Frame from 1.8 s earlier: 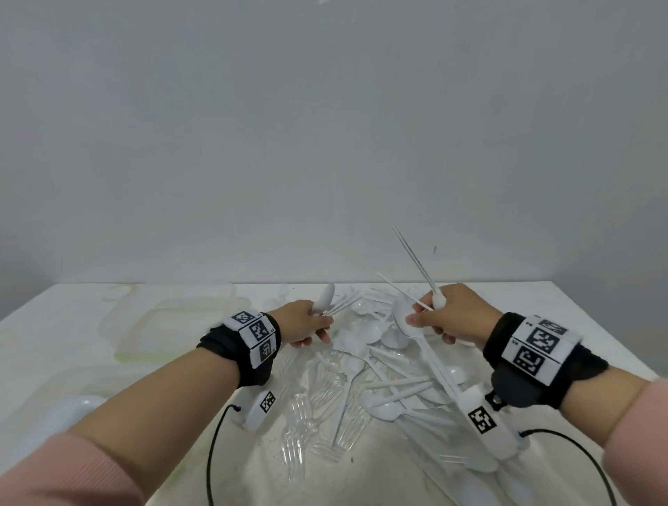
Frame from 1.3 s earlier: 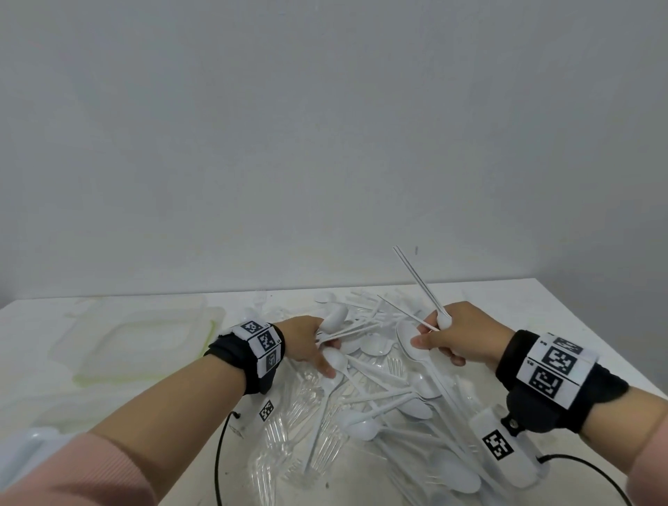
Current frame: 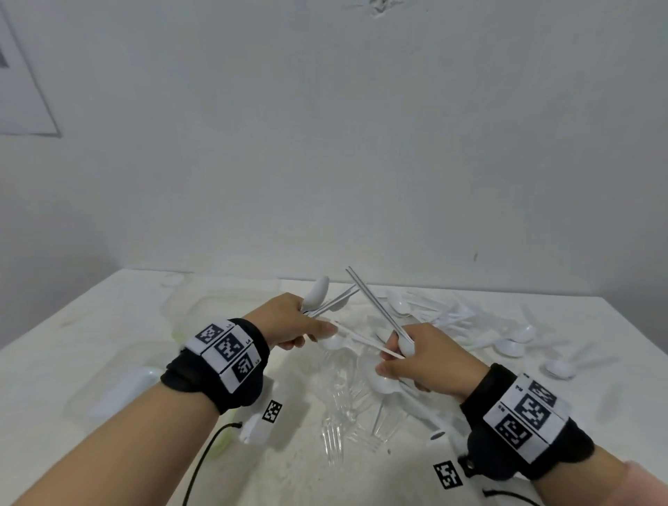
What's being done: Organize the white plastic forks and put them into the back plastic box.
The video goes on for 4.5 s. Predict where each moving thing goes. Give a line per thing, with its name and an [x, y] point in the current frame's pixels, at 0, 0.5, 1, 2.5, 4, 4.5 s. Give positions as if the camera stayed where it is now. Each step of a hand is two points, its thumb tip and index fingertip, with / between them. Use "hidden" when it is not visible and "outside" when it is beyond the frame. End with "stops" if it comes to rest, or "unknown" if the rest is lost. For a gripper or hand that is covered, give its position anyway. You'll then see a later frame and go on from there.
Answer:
stack of white plastic spoons: [318, 305] [325, 302] [340, 313] [356, 331] [355, 331] [360, 337]
loose bunch of white plastic spoons: [399, 344] [423, 352] [426, 353] [420, 324] [449, 296] [451, 300]
left hand: [335, 328]/[324, 328] [347, 301]/[360, 306] [358, 309]/[373, 313] [385, 331]/[395, 342] [372, 323]/[401, 336] [383, 327]/[404, 342]
right hand: [377, 368]/[388, 363] [387, 369]/[395, 370] [392, 363]/[402, 364] [385, 332]/[395, 337] [411, 284]/[416, 275] [413, 294]/[412, 283]

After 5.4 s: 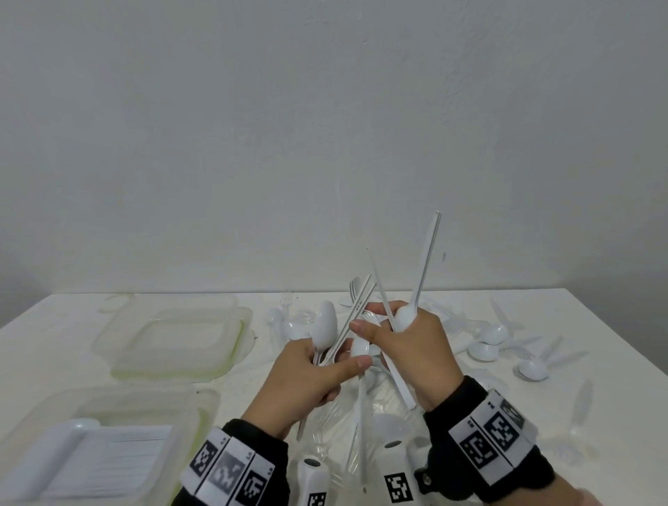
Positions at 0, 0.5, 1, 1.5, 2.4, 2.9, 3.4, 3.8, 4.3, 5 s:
stack of white plastic spoons: [322, 349] [297, 339] [305, 348] [312, 357] [295, 350] [282, 348] [279, 341] [271, 339] [281, 335] [288, 334]
loose bunch of white plastic spoons: [399, 321] [384, 349] [392, 351] [412, 290] [424, 310] [412, 325] [412, 336] [407, 340] [391, 323] [365, 353]
left hand: [365, 358]/[350, 362] [328, 331]/[338, 348] [337, 332]/[350, 346] [342, 353]/[355, 372] [315, 327]/[330, 360] [302, 325]/[314, 345] [289, 312]/[315, 319] [288, 309]/[305, 303] [306, 314]/[319, 317] [320, 318]/[331, 322]
right hand: [350, 319]/[365, 304] [341, 354]/[344, 337] [356, 351]/[349, 340] [372, 296]/[375, 279] [387, 304]/[390, 291] [374, 323]/[378, 311] [377, 333]/[372, 325] [374, 336]/[374, 343] [352, 334]/[354, 321] [333, 375]/[320, 337]

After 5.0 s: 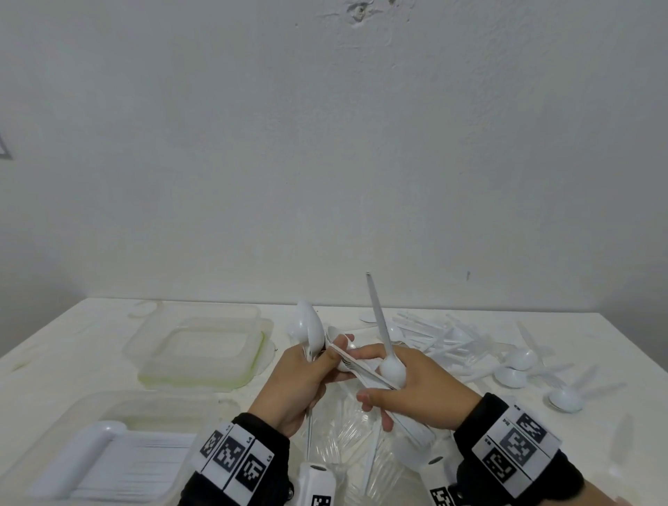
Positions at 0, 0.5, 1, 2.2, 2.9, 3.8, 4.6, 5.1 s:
stack of white plastic spoons: [311, 349] [313, 354] [312, 351] [311, 341] [322, 352] [349, 359] [364, 384] [361, 381]
loose bunch of white plastic spoons: [388, 373] [389, 383] [389, 393] [386, 336] [388, 379] [381, 322] [394, 328] [396, 373]
left hand: [344, 335]/[353, 339] [338, 333]/[355, 341] [343, 336]/[356, 338] [334, 317]/[349, 321] [351, 333]/[362, 344] [371, 363]/[368, 370] [350, 353]/[361, 345] [344, 347]/[354, 335]
right hand: [356, 394]/[343, 354] [353, 394]/[337, 349] [353, 405]/[344, 344] [368, 350]/[353, 301] [361, 385]/[347, 338] [357, 326]/[352, 294] [372, 335]/[361, 304] [363, 374]/[348, 357]

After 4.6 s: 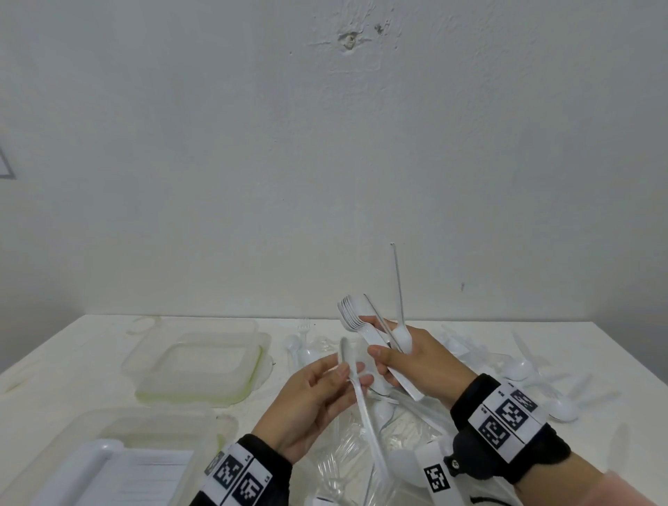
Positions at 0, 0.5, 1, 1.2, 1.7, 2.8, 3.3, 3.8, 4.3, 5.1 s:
stack of white plastic spoons: [360, 396] [356, 394] [351, 404] [351, 408] [326, 401] [325, 395] [315, 392] [301, 397] [340, 389] [348, 390]
loose bunch of white plastic spoons: [388, 340] [390, 385] [380, 396] [377, 401] [372, 405] [359, 351] [371, 356] [410, 357] [397, 287] [386, 308]
left hand: [346, 365]/[356, 358] [339, 359]/[350, 348] [335, 352]/[344, 354] [337, 351]/[340, 354] [303, 337]/[313, 341] [317, 329]/[323, 333] [304, 330]/[303, 341] [288, 333]/[293, 340] [343, 322]/[353, 321] [338, 330]/[345, 321]
right hand: [366, 347]/[356, 317] [358, 386]/[342, 369] [346, 409]/[342, 406] [343, 417]/[337, 404] [336, 429]/[327, 365] [328, 357]/[345, 362] [354, 355]/[355, 381] [383, 379]/[405, 385] [371, 331]/[387, 318] [351, 324]/[369, 328]

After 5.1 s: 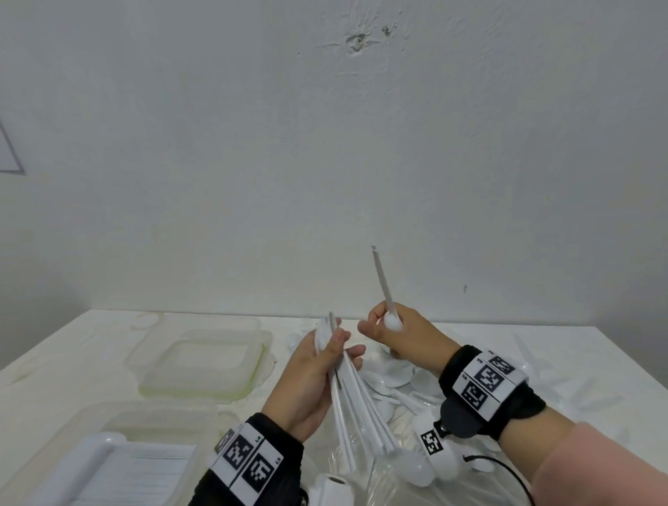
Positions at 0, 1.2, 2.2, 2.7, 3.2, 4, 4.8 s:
stack of white plastic spoons: [350, 388] [327, 378] [340, 391] [363, 414] [365, 422] [327, 381] [333, 386]
loose bunch of white plastic spoons: [389, 308] [349, 345] [403, 336] [379, 374] hidden hidden hidden
left hand: [341, 328]/[348, 320] [315, 318]/[317, 310] [323, 336]/[325, 326] [357, 349]/[373, 342] [362, 362]/[375, 356] [305, 333]/[303, 319] [306, 330]/[310, 327]
right hand: [354, 323]/[372, 328] [362, 342]/[357, 368] [414, 313]/[423, 314] [362, 350]/[381, 334] [354, 357]/[363, 346] [346, 422]/[327, 365] [355, 415]/[336, 374]

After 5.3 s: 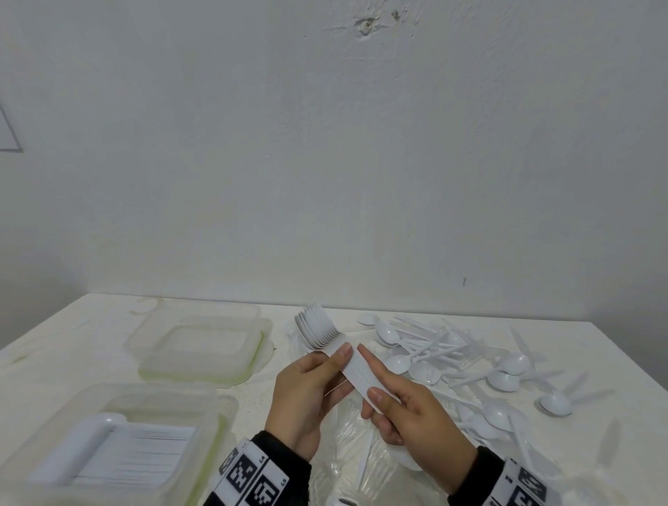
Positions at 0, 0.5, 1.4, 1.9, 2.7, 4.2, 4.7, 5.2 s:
stack of white plastic spoons: [350, 361] [353, 367] [386, 398] [400, 341] [311, 363] [138, 411] [147, 414] [149, 414]
left hand: [350, 348]/[347, 360] [355, 348]/[358, 351] [409, 392]/[410, 394] [394, 379]/[385, 323] [230, 408]/[266, 362] [95, 433]/[114, 396] [115, 423]/[130, 390] [123, 417]/[136, 385]
right hand: [366, 389]/[354, 348] [365, 397]/[357, 348] [417, 353]/[394, 341] [436, 323]/[424, 301] [350, 356]/[339, 335] [170, 413]/[173, 398] [179, 410]/[187, 389] [185, 405]/[199, 394]

